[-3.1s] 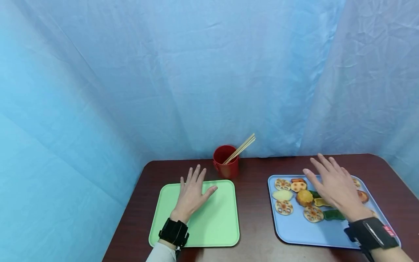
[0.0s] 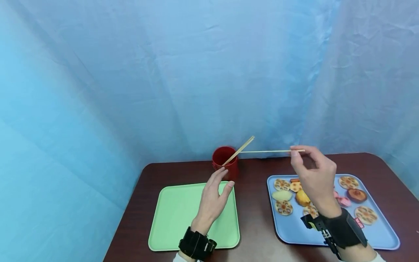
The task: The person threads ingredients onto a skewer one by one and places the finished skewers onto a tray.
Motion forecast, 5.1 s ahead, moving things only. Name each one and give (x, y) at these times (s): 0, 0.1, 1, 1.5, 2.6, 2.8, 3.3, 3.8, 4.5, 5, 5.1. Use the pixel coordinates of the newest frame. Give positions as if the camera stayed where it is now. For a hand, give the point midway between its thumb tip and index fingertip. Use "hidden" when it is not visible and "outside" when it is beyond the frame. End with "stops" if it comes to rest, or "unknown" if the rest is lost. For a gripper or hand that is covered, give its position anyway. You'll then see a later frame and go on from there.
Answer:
bamboo skewer: (270, 151) (269, 156) (235, 176) (230, 182) (240, 191) (240, 192) (234, 191) (239, 193) (246, 200) (250, 201) (250, 201)
lotus root slice: (284, 208) (284, 208) (284, 208) (284, 208) (282, 206) (283, 207) (285, 209) (286, 199) (283, 181) (283, 176) (283, 176)
left hand: (232, 176) (237, 176) (243, 174) (239, 182) (244, 195) (244, 195) (239, 194) (241, 199) (246, 206) (246, 208) (246, 209)
right hand: (293, 151) (293, 158) (265, 195) (281, 193) (283, 206) (283, 206) (284, 208) (285, 196) (286, 175) (286, 171) (286, 171)

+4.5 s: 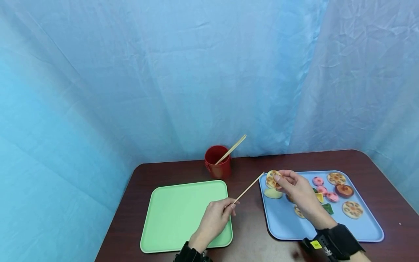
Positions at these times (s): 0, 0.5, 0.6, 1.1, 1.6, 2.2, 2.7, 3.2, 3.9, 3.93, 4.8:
bamboo skewer: (238, 198) (242, 199) (242, 199) (244, 199) (245, 199) (247, 194) (253, 191) (255, 189) (251, 186) (251, 186) (247, 188)
lotus root slice: (274, 179) (274, 174) (274, 174) (273, 174) (270, 178) (264, 182) (257, 187) (251, 193) (246, 193) (246, 193) (242, 194)
right hand: (277, 173) (278, 169) (278, 169) (277, 169) (274, 173) (268, 176) (261, 182) (255, 188) (268, 179) (269, 179) (273, 191)

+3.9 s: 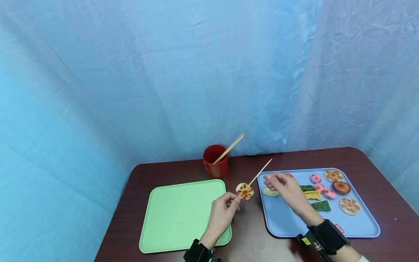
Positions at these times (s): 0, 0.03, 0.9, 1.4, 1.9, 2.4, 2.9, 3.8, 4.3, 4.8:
pale yellow vegetable wedge: (270, 192) (270, 192) (268, 191) (269, 193) (272, 181) (274, 169) (275, 165) (269, 168) (265, 176) (258, 181)
right hand: (266, 177) (267, 177) (271, 189) (270, 192) (272, 181) (276, 166) (277, 161) (273, 165) (269, 172) (261, 178)

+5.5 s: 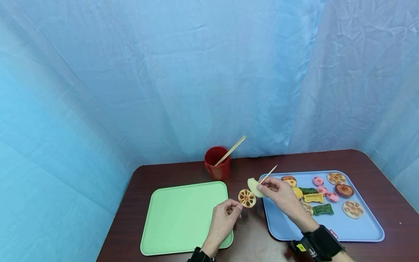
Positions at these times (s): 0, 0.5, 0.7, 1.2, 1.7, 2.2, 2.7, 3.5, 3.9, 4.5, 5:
bamboo skewer: (253, 191) (249, 191) (248, 190) (246, 190) (245, 190) (245, 189) (245, 190) (247, 188) (247, 190) stops
lotus root slice: (273, 184) (273, 184) (273, 184) (273, 184) (271, 182) (270, 183) (269, 186) (275, 182) (276, 175) (279, 164) (278, 162)
left hand: (244, 206) (240, 206) (238, 205) (237, 205) (236, 204) (236, 204) (236, 204) (238, 204) stops
right hand: (258, 185) (266, 177) (271, 175) (271, 175) (272, 181) (270, 182) (268, 184) (273, 180) (276, 169) (283, 159) (282, 157)

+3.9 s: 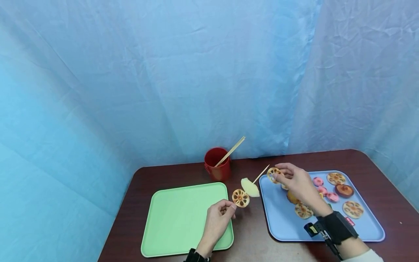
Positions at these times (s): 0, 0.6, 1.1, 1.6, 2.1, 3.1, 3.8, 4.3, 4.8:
lotus root slice: (275, 175) (278, 164) (277, 162) (276, 163) (274, 166) (268, 174) (265, 180) stops
right hand: (275, 170) (282, 160) (281, 157) (278, 159) (278, 161) (272, 169) (268, 177) stops

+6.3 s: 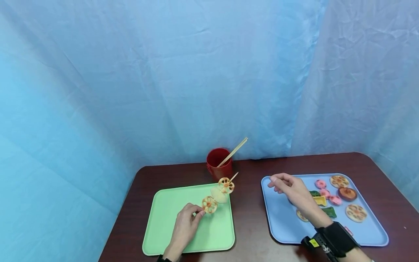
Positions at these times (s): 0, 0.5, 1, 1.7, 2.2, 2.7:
bamboo skewer: (216, 198) (182, 200) (165, 210) (159, 217) stops
lotus root slice: (209, 205) (178, 207) (162, 217) (158, 221) stops
pale yellow vegetable wedge: (219, 195) (184, 195) (166, 205) (162, 209) stops
lotus root slice: (226, 186) (188, 184) (169, 194) (163, 198) stops
left hand: (206, 211) (177, 215) (163, 227) (159, 232) (197, 191) (234, 159)
right hand: (271, 177) (273, 180) (270, 181) (270, 183) (274, 183) (278, 184)

